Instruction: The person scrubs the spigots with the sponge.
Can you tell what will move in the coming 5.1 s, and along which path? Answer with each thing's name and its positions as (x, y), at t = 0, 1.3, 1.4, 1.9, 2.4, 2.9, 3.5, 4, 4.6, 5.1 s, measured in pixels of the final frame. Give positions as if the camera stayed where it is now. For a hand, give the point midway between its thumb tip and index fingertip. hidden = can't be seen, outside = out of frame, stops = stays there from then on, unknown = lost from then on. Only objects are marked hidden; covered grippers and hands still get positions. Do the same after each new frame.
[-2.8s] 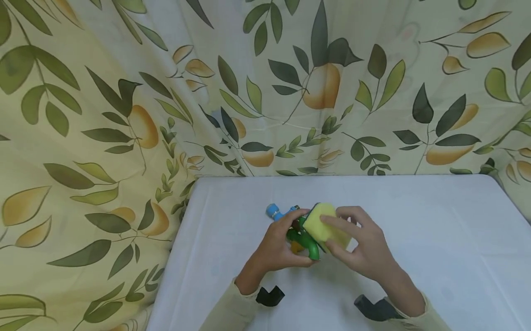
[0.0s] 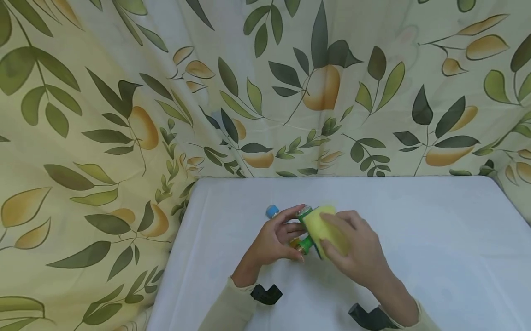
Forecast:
green spigot: (306, 239) (301, 219) (303, 219) (304, 214) (305, 211) (306, 212) (303, 218) (300, 222) (308, 234) (307, 237)
yellow sponge: hidden (329, 232) (337, 221) (323, 234) (320, 240) (328, 228) (337, 222) (325, 231) (335, 221) (333, 221)
left hand: (311, 229) (301, 219) (300, 217) (303, 213) (302, 213) (304, 216) (296, 218) (308, 217) (323, 233) (327, 238)

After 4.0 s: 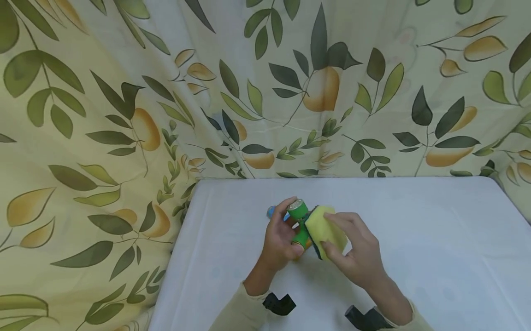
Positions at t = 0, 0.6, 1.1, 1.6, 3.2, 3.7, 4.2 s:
green spigot: (300, 222) (308, 234) (308, 237) (308, 240) (299, 221) stops
yellow sponge: (325, 232) (335, 222) (333, 221) (330, 225) (334, 218) hidden hidden
left hand: (308, 217) (323, 233) (327, 238) (328, 239) (306, 213) (306, 214) (311, 217)
right hand: (333, 229) (342, 222) (341, 221) (338, 227) (338, 220) unknown

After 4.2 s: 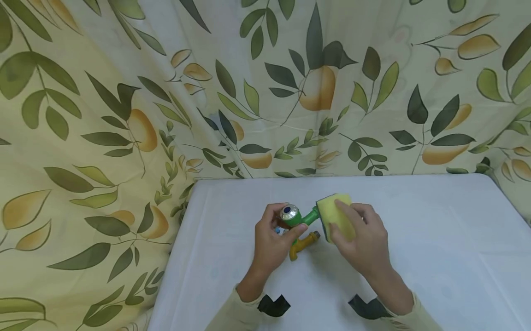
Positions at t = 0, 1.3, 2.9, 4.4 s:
green spigot: (300, 221) (309, 226) (297, 224) (259, 201)
yellow sponge: hidden (336, 210) hidden (354, 215)
left hand: (308, 216) (314, 226) (305, 214) (266, 193)

